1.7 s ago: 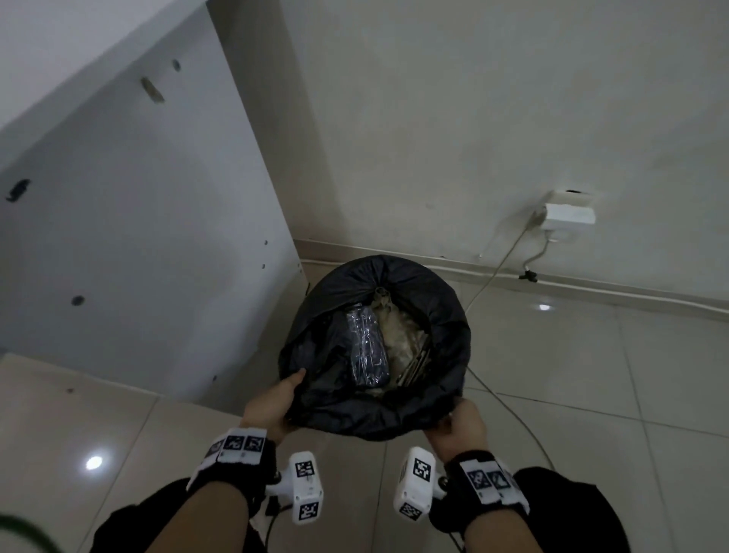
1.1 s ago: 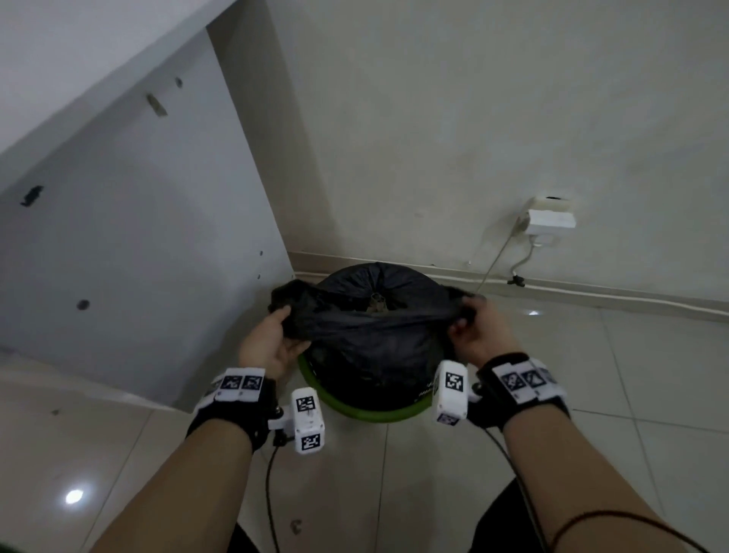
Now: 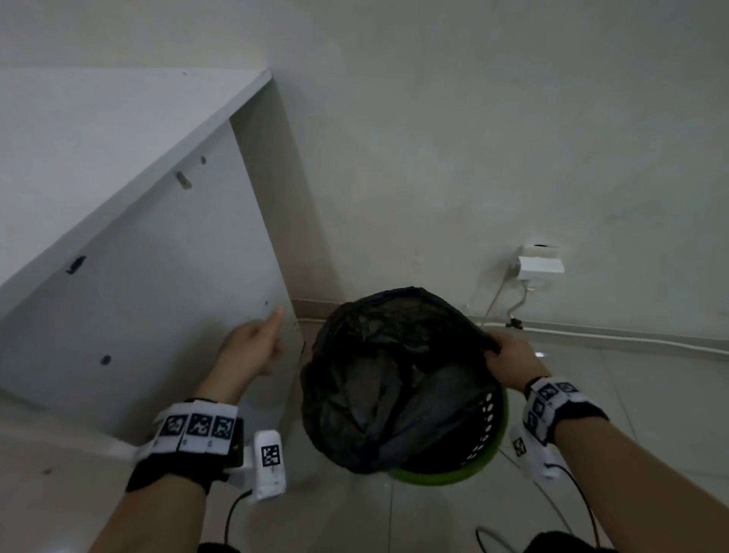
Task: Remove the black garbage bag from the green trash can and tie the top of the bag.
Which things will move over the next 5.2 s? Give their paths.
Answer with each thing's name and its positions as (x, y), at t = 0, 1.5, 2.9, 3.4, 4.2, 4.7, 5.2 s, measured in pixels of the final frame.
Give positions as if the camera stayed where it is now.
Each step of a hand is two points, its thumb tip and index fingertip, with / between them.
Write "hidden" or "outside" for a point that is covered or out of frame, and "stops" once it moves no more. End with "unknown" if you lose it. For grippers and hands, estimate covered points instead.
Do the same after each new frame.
filled black garbage bag with red drawstring: (399, 380) (490, 381) (436, 405) (415, 390) (423, 409) (432, 404) (431, 419)
left hand: (281, 302)/(285, 340) (528, 232)/(499, 203) (309, 227)/(308, 268) (361, 229)/(387, 213) (399, 296)/(427, 302) (381, 283)/(382, 324) (464, 323)/(450, 285)
right hand: (488, 351)/(479, 345) (604, 151)/(589, 104) (507, 118)/(510, 177) (451, 237)/(449, 224) (432, 301)/(415, 315) (473, 286)/(460, 280) (465, 260)/(450, 255)

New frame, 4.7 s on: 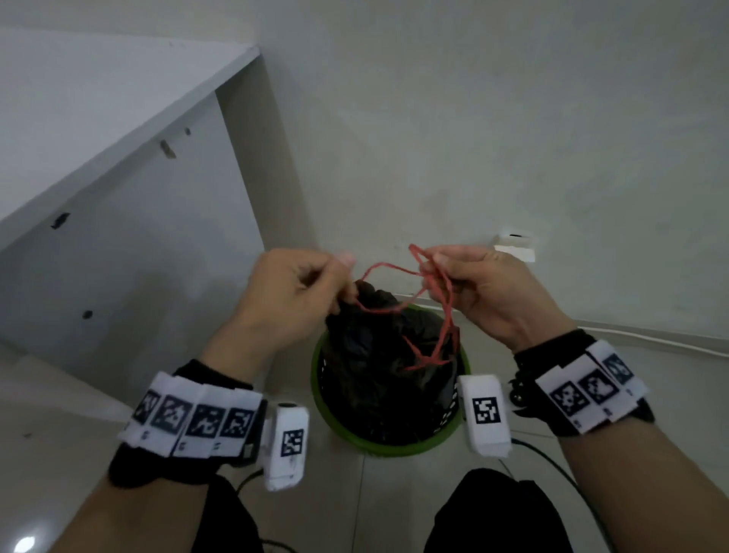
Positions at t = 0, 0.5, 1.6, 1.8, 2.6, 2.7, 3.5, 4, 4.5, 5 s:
filled black garbage bag with red drawstring: (392, 367) (391, 381) (398, 370) (399, 383) (411, 351) (409, 349) (407, 379) (398, 374) (405, 372) (389, 382)
left hand: (347, 252)/(348, 291) (423, 292)/(414, 260) (398, 277)/(397, 296) (423, 303)/(416, 322) (369, 234)/(368, 273) (307, 225)/(310, 273) (408, 327)/(426, 301) (391, 330)/(384, 324) (394, 367)/(350, 325) (310, 362)/(313, 367)
right hand: (436, 262)/(424, 256) (428, 236)/(414, 230) (430, 263)/(417, 264) (412, 266)/(408, 275) (443, 255)/(427, 264) (467, 269)/(464, 285) (415, 325)/(419, 310) (427, 341)/(409, 293) (414, 323)/(417, 322) (426, 360)/(400, 344)

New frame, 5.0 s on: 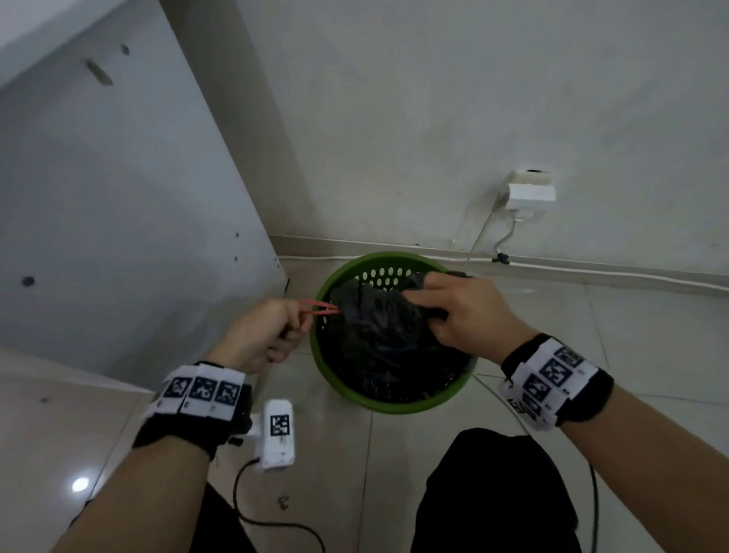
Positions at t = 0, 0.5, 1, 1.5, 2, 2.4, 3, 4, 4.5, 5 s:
filled black garbage bag with red drawstring: (390, 340) (395, 344) (392, 349) (404, 357) (408, 350) (417, 348) (403, 358) (403, 357) (400, 340) (395, 344)
left hand: (302, 322)/(305, 327) (372, 326)/(367, 327) (367, 281)/(372, 311) (406, 316)/(414, 277) (386, 306)/(395, 274) (399, 302)/(410, 302) (380, 293)/(398, 301) (403, 296)/(416, 302) (317, 298)/(325, 307) (395, 324)/(385, 319)
right hand: (430, 315)/(402, 298) (406, 326)/(406, 276) (402, 342)/(400, 336) (409, 339)/(394, 326) (463, 354)/(481, 328) (462, 303)/(477, 328) (424, 312)/(428, 301) (411, 303)/(407, 310) (467, 294)/(460, 286) (409, 300)/(402, 295)

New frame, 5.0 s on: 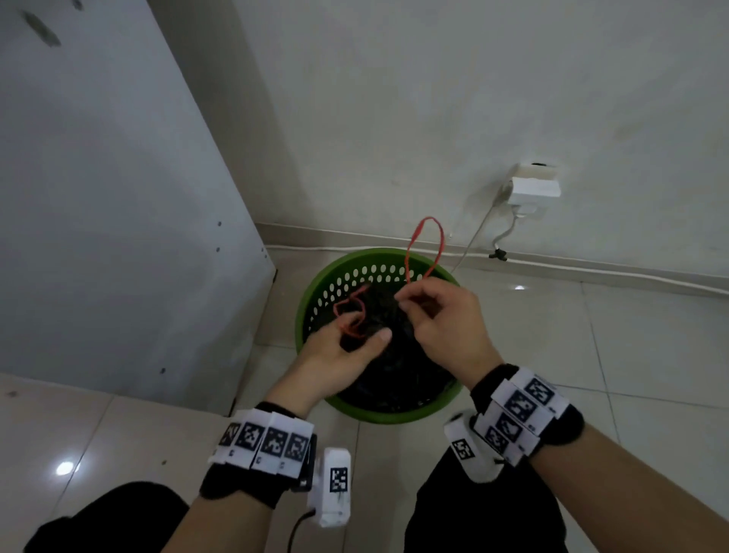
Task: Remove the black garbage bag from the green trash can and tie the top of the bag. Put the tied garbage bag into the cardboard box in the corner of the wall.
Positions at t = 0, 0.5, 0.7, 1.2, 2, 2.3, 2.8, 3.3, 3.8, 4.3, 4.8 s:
filled black garbage bag with red drawstring: (387, 351) (384, 357) (385, 360) (374, 361) (371, 295) hidden hidden hidden hidden hidden hidden
left hand: (388, 330)/(377, 322) (382, 320)/(378, 306) (375, 359)/(384, 324) (311, 365)/(313, 375) (253, 454)/(263, 464) unknown
right hand: (403, 303)/(396, 298) (362, 316)/(382, 284) (365, 304)/(375, 287) (375, 262)/(383, 276) outside unknown

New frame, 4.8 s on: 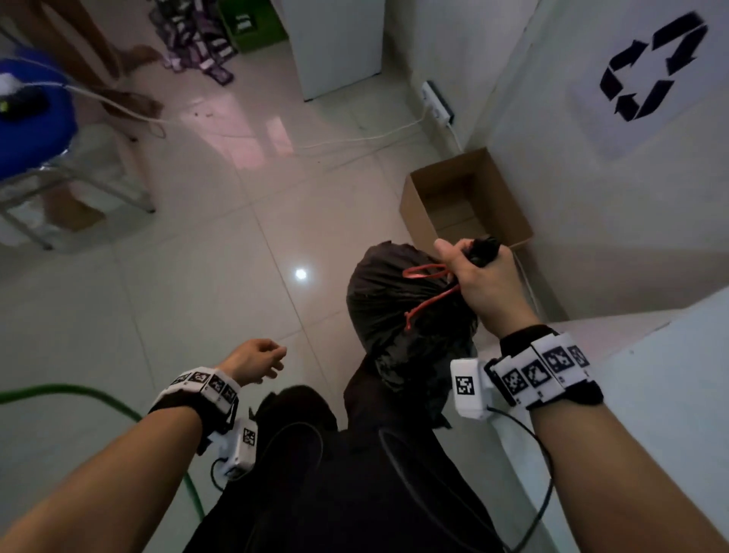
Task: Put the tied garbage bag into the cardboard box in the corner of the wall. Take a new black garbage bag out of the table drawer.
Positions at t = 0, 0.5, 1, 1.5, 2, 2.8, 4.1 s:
filled black garbage bag with red drawstring: (412, 325) (488, 147) (464, 182) (456, 218) (462, 217) (462, 217) hidden
left hand: (283, 351)/(283, 360) (418, 179)/(416, 189) (431, 187)/(426, 166) (430, 188)/(425, 173) (421, 183)/(415, 181) (433, 313)/(434, 314) outside
right hand: (439, 240)/(454, 271) (496, 99)/(500, 120) (483, 165)/(481, 166) (457, 216)/(467, 218) (476, 187)/(476, 197) (392, 401)/(383, 407) outside

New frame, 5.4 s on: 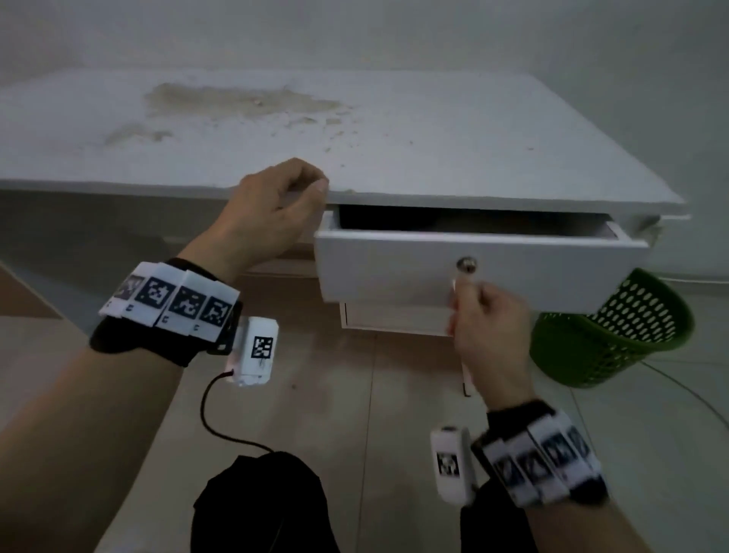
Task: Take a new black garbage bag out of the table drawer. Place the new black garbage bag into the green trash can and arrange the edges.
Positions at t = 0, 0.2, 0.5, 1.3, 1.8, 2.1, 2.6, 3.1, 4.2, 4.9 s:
white table drawer: (476, 265) (490, 298) (493, 310) (479, 278) (452, 222) hidden hidden hidden hidden hidden
new crumpled black garbage bag: hidden (393, 234) (402, 237) (371, 137) (363, 152) (365, 154) (618, 329) outside (677, 276) (691, 246)
left hand: (322, 180)/(327, 180) (354, 214)/(356, 194) (383, 246)/(388, 219) (366, 163)/(362, 119) (355, 181)/(351, 144) (346, 191)/(348, 144) (604, 363)/(604, 345) outside (671, 258)/(650, 263) (670, 246)/(672, 247)
right hand: (462, 279)/(454, 315) (475, 324)/(471, 370) (478, 338)/(475, 386) (463, 295)/(454, 332) (443, 218)/(434, 230) (448, 284)/(445, 296) outside outside (701, 280)/(700, 267) (716, 225)/(709, 229)

